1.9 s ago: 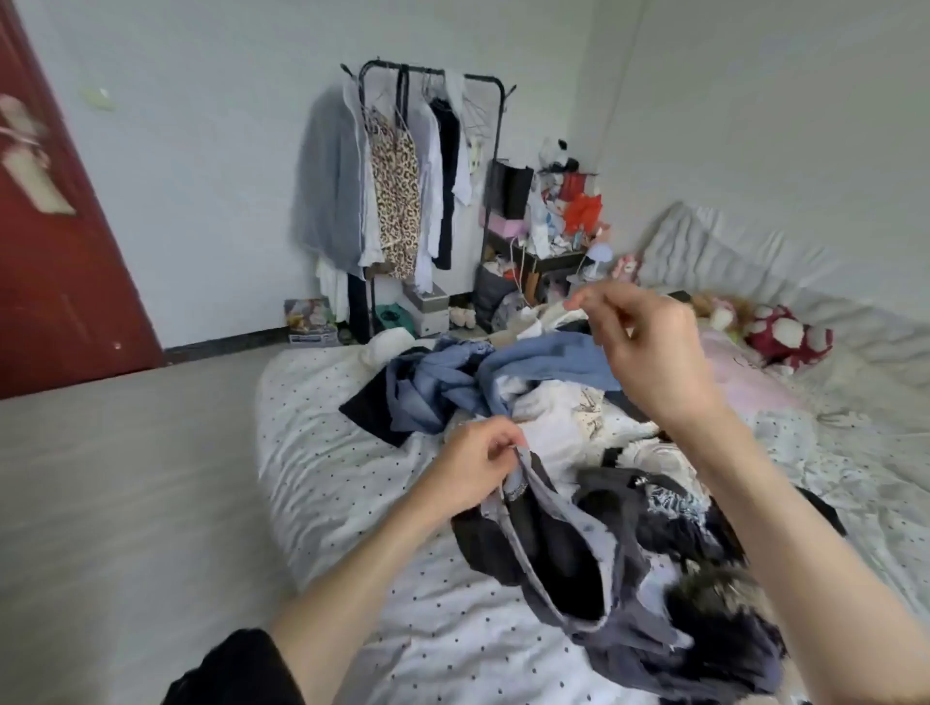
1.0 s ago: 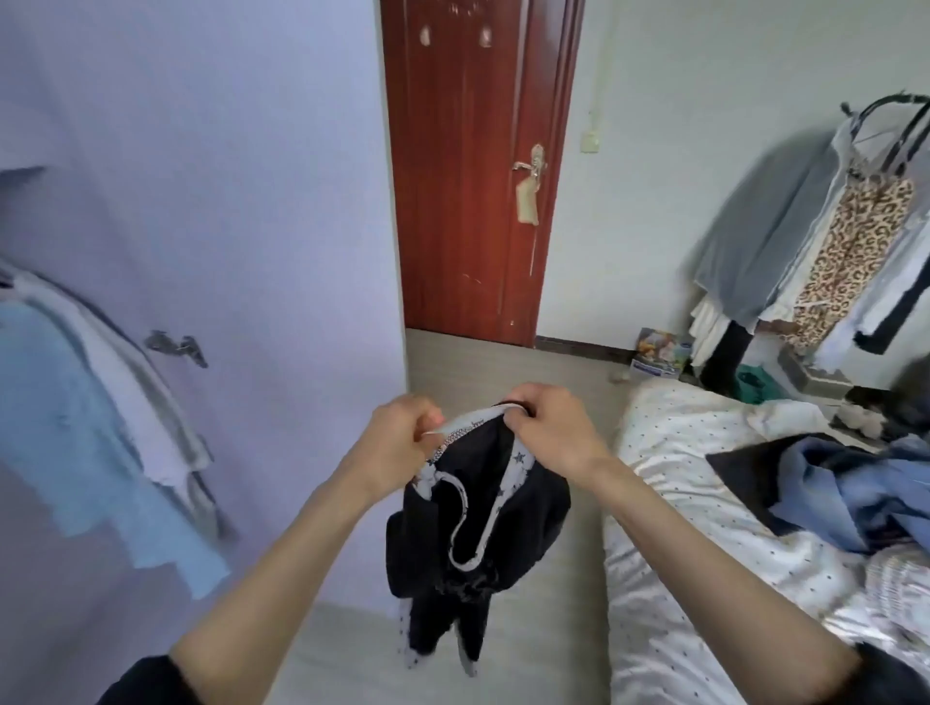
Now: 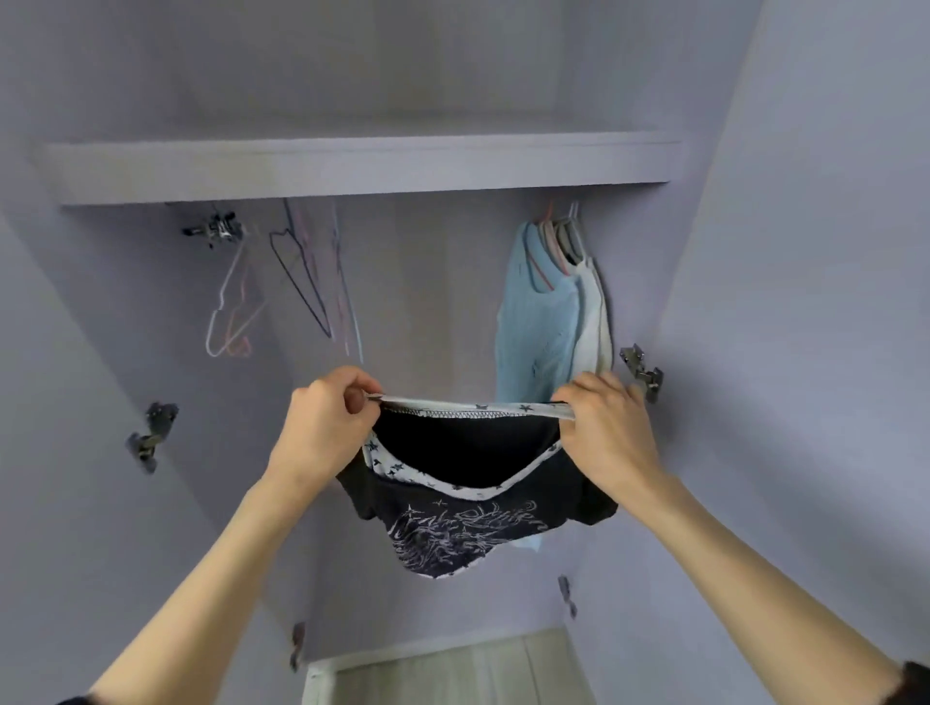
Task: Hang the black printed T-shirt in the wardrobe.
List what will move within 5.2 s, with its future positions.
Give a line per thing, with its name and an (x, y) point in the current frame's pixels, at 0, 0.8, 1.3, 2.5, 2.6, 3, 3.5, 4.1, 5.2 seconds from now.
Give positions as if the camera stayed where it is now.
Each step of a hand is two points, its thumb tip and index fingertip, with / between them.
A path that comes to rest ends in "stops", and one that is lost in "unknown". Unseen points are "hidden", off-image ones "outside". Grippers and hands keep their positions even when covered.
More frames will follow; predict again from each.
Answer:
black printed T-shirt: (465, 501) (312, 439) (299, 418) (336, 422) (341, 427) (365, 434) (381, 456) (379, 460) (420, 437)
light blue hanger: (346, 291) (346, 291) (355, 280) (439, 281) (441, 281) (450, 296) (458, 356) (500, 345) (472, 384)
left hand: (365, 401)/(378, 396) (278, 353)/(276, 348) (268, 345)/(266, 340) (313, 340)/(311, 341) (318, 343)/(317, 343) (333, 348)/(331, 347) (365, 381)/(363, 381) (357, 385)/(357, 385) (336, 376)/(331, 375)
right hand: (571, 407)/(554, 392) (372, 331)/(369, 337) (363, 292)/(350, 288) (451, 283)/(445, 291) (455, 283)/(446, 283) (447, 306)/(462, 327) (485, 342)/(479, 367) (515, 349)/(526, 372) (482, 375)/(496, 379)

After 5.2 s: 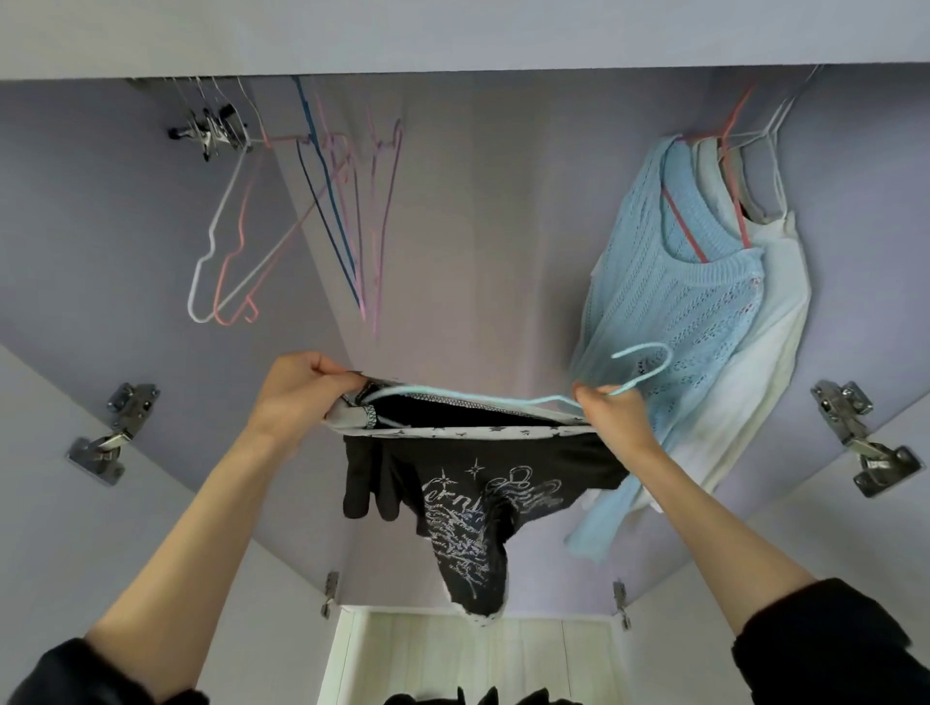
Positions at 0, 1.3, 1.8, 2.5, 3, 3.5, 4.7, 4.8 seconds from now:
black printed T-shirt: (472, 487) (469, 496) (470, 488) (590, 537) (628, 430) (630, 318) (666, 323) (666, 323)
light blue hanger: (559, 404) (441, 376) (464, 373) (591, 387) (651, 261) (700, 193) (739, 168) (739, 168)
left hand: (360, 381)/(350, 383) (341, 389)/(357, 389) (360, 390)/(375, 392) (449, 360)/(477, 346) (489, 174)/(599, 44) (501, 169)/(608, 40) (556, 287)/(609, 193) (583, 331)/(620, 257)
right hand: (576, 390)/(600, 409) (564, 395)/(555, 380) (576, 388)/(562, 357) (608, 411)/(575, 392) (637, 269)/(621, 258) (704, 169)/(681, 168) (773, 252)/(770, 218) (790, 307)/(785, 276)

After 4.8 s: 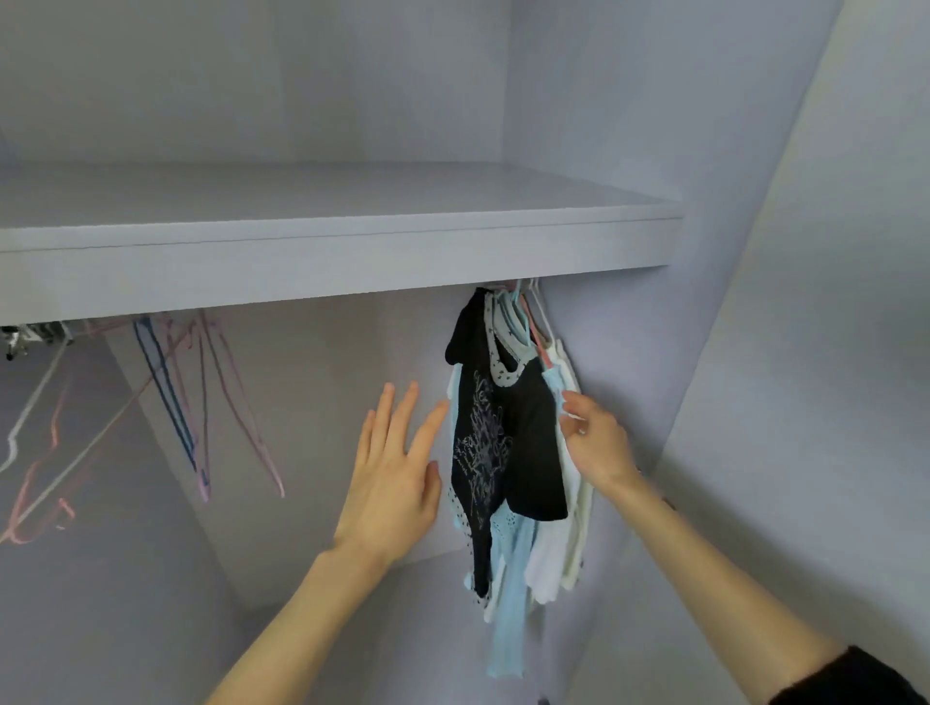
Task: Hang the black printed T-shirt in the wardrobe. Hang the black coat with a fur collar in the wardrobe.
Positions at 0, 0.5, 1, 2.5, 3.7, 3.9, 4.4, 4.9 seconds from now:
left hand: (422, 466)/(436, 401) outside unknown
right hand: (566, 414)/(559, 390) outside unknown

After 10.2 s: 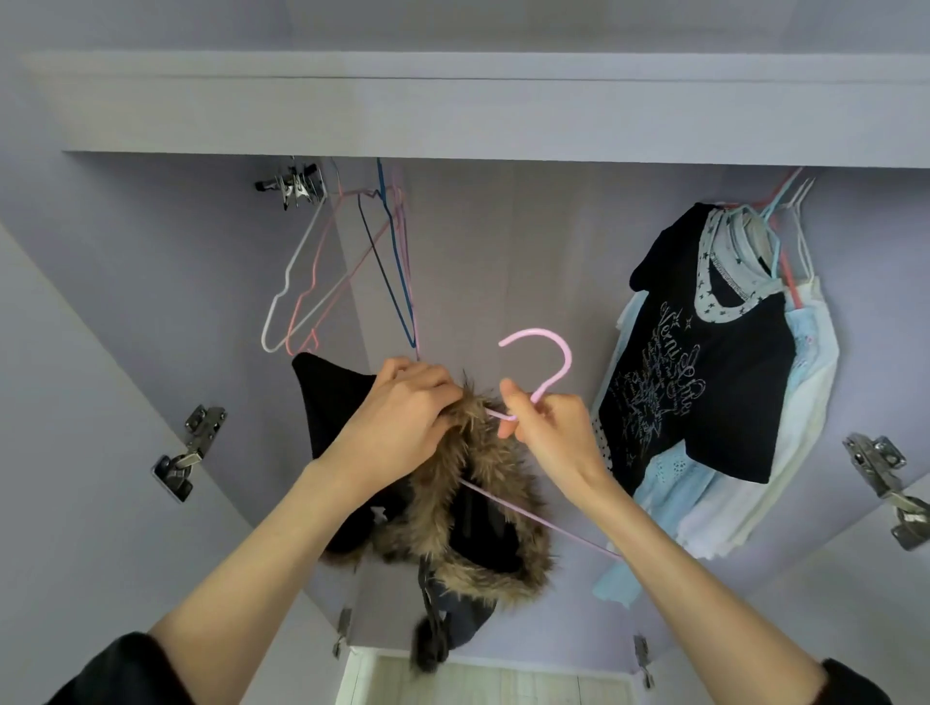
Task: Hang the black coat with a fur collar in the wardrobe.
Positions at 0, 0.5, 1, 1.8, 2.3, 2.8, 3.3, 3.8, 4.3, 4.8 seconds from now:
black coat with fur collar: (436, 509) (437, 498) (427, 485) (460, 497) (469, 474) (482, 478) (497, 496) (477, 487) (520, 509) (531, 505)
pink hanger: (516, 451) (501, 439) (444, 394) (476, 398) (460, 381) (469, 370) (512, 379) (504, 389) (566, 405) (583, 405)
left hand: (453, 412)/(455, 404) (414, 393)/(435, 389) (349, 375)/(373, 364) (390, 392)/(409, 374) (384, 371)/(405, 368) (406, 373)/(414, 368) (398, 408)/(407, 399) (380, 398)/(402, 397) (367, 437)/(377, 394) (377, 409)/(392, 371)
right hand: (501, 382)/(502, 439) (464, 445)/(461, 440) (586, 411)/(575, 397) (583, 413)/(597, 430) (583, 378)/(584, 387) (558, 374)/(556, 370) (592, 391)/(584, 378) (582, 415)/(577, 362) (562, 380)/(553, 389) (586, 385)/(579, 391)

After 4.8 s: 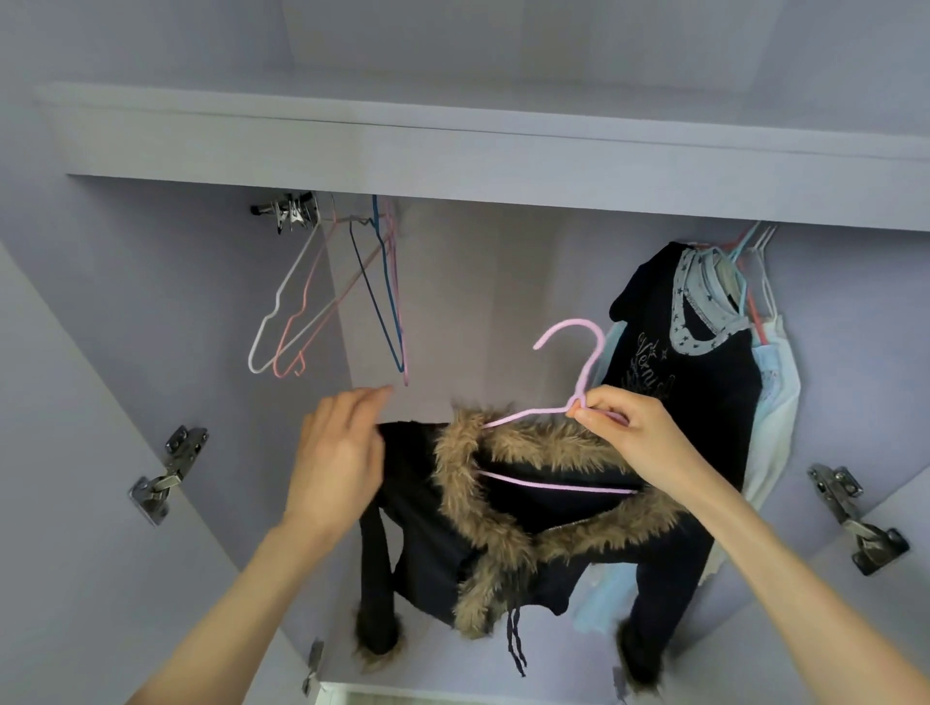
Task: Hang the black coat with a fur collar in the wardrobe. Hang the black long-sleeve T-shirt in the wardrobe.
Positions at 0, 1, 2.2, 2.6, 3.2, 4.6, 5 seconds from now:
black coat with fur collar: (516, 531) (641, 553) (679, 395) (700, 398) (737, 422) hidden hidden
pink hanger: (567, 433) (647, 433) (715, 293) (736, 293) (787, 288) hidden hidden
left hand: (364, 433)/(381, 395) (510, 419)/(526, 398) (536, 272)/(642, 191) (542, 286)/(635, 198) (815, 549)/(860, 523) unknown
right hand: (568, 413)/(562, 419) (676, 417)/(662, 414) (710, 283)/(700, 276) (747, 297)/(739, 290) outside unknown

